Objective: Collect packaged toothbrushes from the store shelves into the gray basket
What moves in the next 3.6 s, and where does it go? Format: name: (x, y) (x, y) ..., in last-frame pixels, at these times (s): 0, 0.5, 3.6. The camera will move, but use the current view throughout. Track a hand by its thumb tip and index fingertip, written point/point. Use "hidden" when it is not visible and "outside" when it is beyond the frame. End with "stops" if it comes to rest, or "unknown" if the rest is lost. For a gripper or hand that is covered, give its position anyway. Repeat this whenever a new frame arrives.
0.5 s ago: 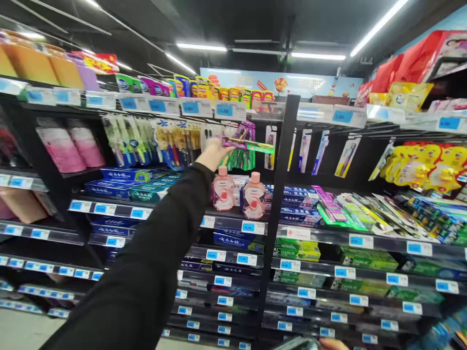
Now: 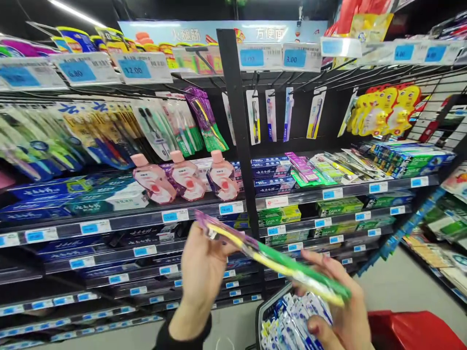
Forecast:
left hand: (209, 223)/(211, 222) (244, 249)/(245, 236) (227, 242)/(230, 236)

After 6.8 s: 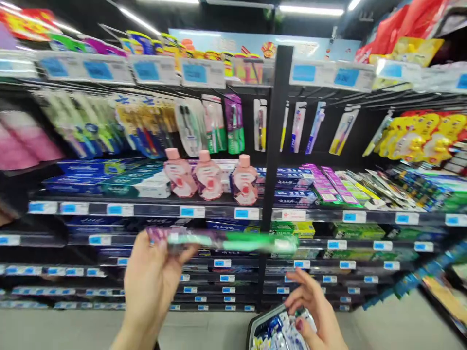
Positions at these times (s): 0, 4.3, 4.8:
right hand: (303, 322)/(299, 275) (317, 321)/(308, 296) outside/(398, 323)

